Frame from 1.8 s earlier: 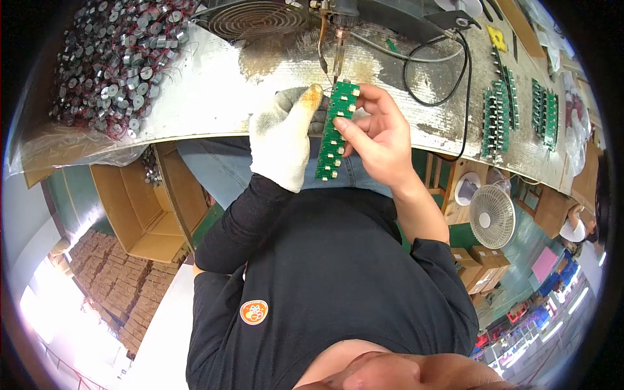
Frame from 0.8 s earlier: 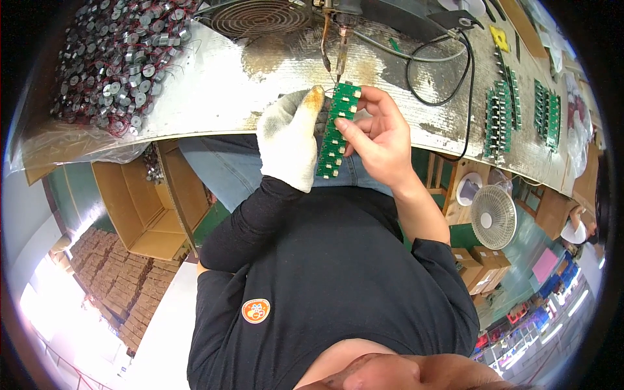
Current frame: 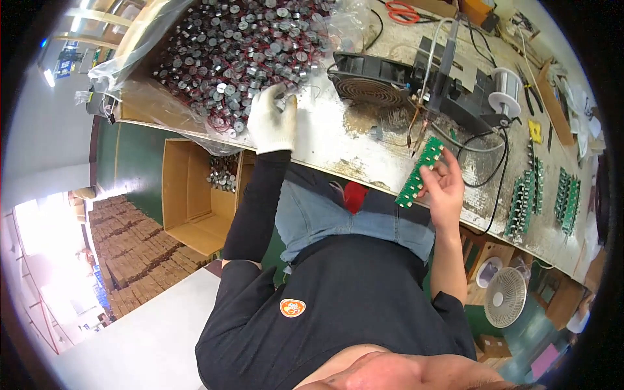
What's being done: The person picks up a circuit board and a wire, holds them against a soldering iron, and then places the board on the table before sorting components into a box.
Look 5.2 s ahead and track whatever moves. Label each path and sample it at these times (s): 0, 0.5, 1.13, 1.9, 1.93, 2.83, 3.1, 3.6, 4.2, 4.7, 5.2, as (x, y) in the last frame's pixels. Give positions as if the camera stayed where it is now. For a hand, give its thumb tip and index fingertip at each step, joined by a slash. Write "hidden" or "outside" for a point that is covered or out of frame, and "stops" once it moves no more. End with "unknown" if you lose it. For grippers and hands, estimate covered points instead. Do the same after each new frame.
green circuit board strip: (420, 172) (418, 170) (418, 170) (410, 173) (410, 173) (406, 177) stops
left hand: (293, 99)/(283, 89) (293, 92)/(289, 85) (302, 124)/(298, 111) (377, 167)/(378, 158) (380, 167)/(381, 160) (392, 161)/(391, 161) stops
right hand: (425, 169)/(439, 147) (417, 175)/(436, 148) (416, 175)/(437, 147) (412, 180)/(427, 150) (411, 182)/(426, 151) (406, 189)/(426, 153) stops

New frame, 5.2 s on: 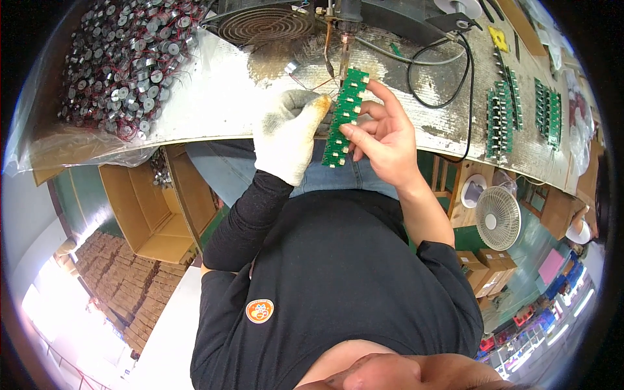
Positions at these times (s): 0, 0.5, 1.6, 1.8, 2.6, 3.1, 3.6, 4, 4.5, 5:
green circuit board strip: (344, 117) (344, 114) (343, 116) (343, 118) (343, 121) (343, 118) (344, 121) (346, 120) (360, 102) (360, 102)
left hand: (321, 100)/(323, 101) (322, 98)/(321, 97) (320, 97)/(321, 96) (319, 100)/(321, 99) (323, 104)/(322, 99) (323, 99)/(325, 98) (325, 102)/(325, 102) (324, 102)/(321, 98) (325, 69)/(318, 64) (330, 61)/(325, 58)
right hand: (348, 129)/(364, 83) (348, 127)/(365, 80) (347, 128)/(364, 80) (347, 130)/(363, 83) (346, 134)/(362, 85) (346, 131)/(363, 82) (348, 132)/(364, 86) (349, 130)/(364, 86) (390, 69)/(399, 41) (353, 20)/outside

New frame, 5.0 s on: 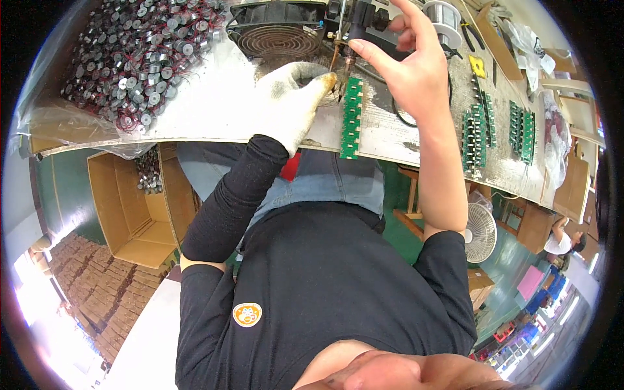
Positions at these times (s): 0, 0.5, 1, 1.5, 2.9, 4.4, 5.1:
left hand: (329, 80)/(325, 77) (332, 82)/(327, 79) (329, 84)/(322, 75) (299, 120)/(283, 115) (179, 63)/(188, 62) (316, 114)/(318, 118) (314, 113)/(313, 113)
right hand: (356, 45)/(387, 5) (359, 42)/outside (360, 40)/outside (348, 131)/(370, 96) (352, 128)/(366, 99) (337, 137)/(354, 99) (337, 135)/(353, 98)

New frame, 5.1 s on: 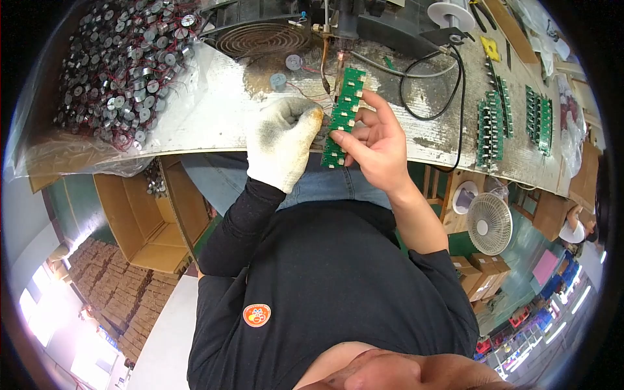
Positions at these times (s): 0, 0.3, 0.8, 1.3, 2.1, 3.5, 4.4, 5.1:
left hand: (313, 113)/(311, 112) (315, 115)/(314, 115) (315, 113)/(314, 116) (313, 111)/(311, 107) (313, 115)/(311, 113) (315, 114)/(313, 113) (315, 116)/(313, 113) (311, 125)/(303, 104)

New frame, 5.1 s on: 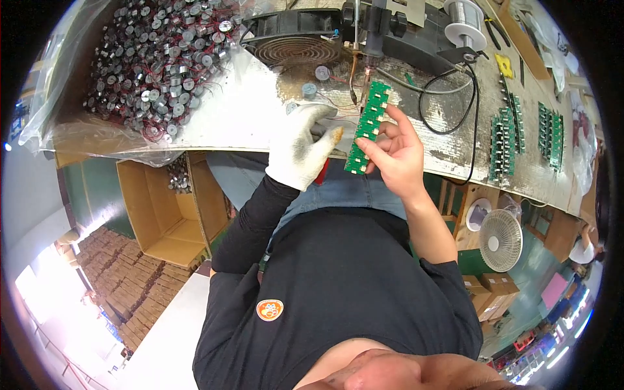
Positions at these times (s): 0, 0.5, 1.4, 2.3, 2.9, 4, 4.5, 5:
green circuit board strip: (369, 127) (369, 129) (364, 131) (363, 130) (364, 129) (381, 120) (378, 111) (377, 110)
left hand: (335, 132)/(329, 113) (337, 133)/(336, 122) (338, 131)/(332, 130) (338, 117)/(331, 118) (340, 115)/(330, 114) (313, 117)/(297, 89) (186, 83)/(167, 83) (158, 72)/(156, 75)
right hand: (363, 142)/(379, 105) (363, 146)/(379, 109) (361, 149)/(375, 111) (358, 150)/(376, 109) (358, 148)/(377, 106) (377, 132)/(395, 98) (373, 126)/(392, 92) (372, 128)/(391, 92)

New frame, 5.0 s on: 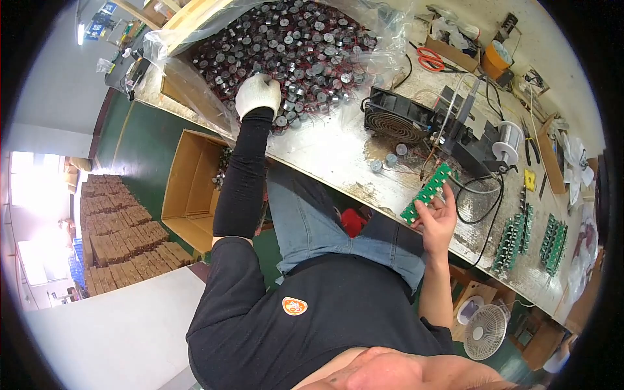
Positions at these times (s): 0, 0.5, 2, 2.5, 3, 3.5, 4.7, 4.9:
left hand: (275, 81)/(269, 82) (275, 85)/(269, 84) (341, 131)/(343, 126) (398, 189)/(398, 189) (404, 191)/(405, 191) stops
right hand: (419, 204)/(440, 182) (418, 203)/(440, 182) (415, 204)/(439, 180) (412, 217)/(437, 184) stops

